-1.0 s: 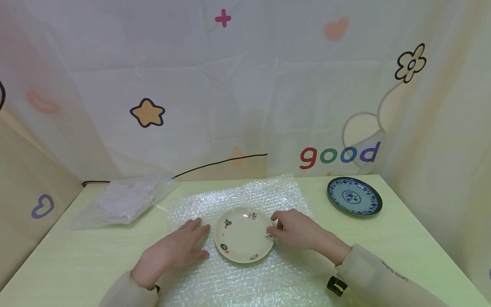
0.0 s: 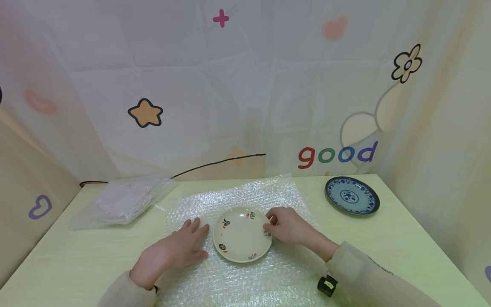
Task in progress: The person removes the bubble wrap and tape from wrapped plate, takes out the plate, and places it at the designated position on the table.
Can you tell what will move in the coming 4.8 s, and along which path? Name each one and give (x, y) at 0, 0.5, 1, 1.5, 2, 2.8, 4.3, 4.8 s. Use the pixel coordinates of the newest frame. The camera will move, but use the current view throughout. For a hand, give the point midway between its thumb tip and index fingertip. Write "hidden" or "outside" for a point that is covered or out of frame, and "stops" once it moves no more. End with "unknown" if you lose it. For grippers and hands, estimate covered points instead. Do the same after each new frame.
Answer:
cream plate with floral pattern: (242, 235) (242, 234) (242, 234) (250, 229) (262, 221) (290, 205) (327, 194) (336, 191)
right hand: (266, 221) (265, 217) (266, 217) (274, 213) (285, 208) (312, 199) (347, 196) (354, 195)

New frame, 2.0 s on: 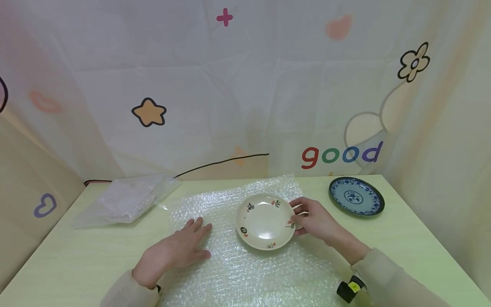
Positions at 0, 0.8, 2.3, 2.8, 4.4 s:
cream plate with floral pattern: (265, 222) (293, 206) (331, 195) (340, 191) (362, 193)
right hand: (289, 208) (316, 200) (351, 197) (359, 196) (381, 198)

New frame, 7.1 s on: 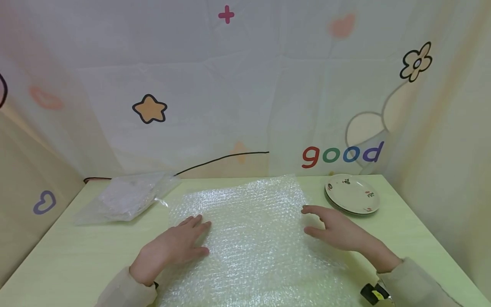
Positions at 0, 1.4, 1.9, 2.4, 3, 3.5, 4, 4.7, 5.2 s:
bubble-wrapped plate: (127, 198) (127, 198) (127, 198) (127, 198) (125, 197) (125, 198) (124, 202) (124, 207) (125, 214)

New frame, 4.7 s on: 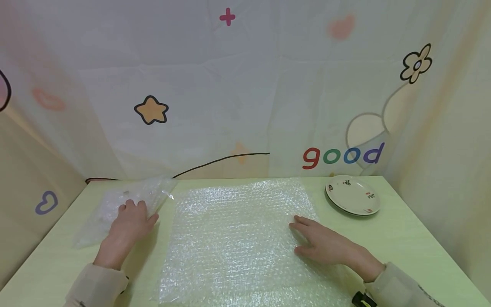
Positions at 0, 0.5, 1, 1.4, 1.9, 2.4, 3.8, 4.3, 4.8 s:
bubble-wrapped plate: (127, 207) (128, 214) (131, 220) (134, 223) (135, 223) (136, 222) (140, 225) stops
left hand: (158, 210) (162, 212) (168, 219) (174, 222) (164, 208) (143, 206) (129, 214) unknown

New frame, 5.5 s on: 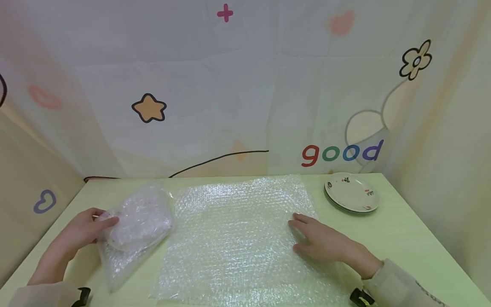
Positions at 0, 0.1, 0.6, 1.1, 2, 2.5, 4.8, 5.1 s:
bubble-wrapped plate: (137, 224) (137, 223) (134, 222) (124, 218) (136, 218) (147, 216) (210, 227) (216, 230)
left hand: (124, 212) (124, 210) (119, 206) (110, 200) (120, 203) (131, 200) (194, 209) (197, 216)

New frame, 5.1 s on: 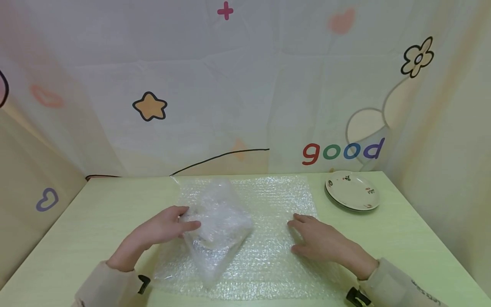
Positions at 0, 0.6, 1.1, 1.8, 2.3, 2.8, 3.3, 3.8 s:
bubble-wrapped plate: (218, 226) (226, 227) (234, 227) (245, 226) stops
left hand: (200, 211) (210, 212) (218, 212) (227, 213) (228, 212) (236, 211) (239, 215) (240, 218)

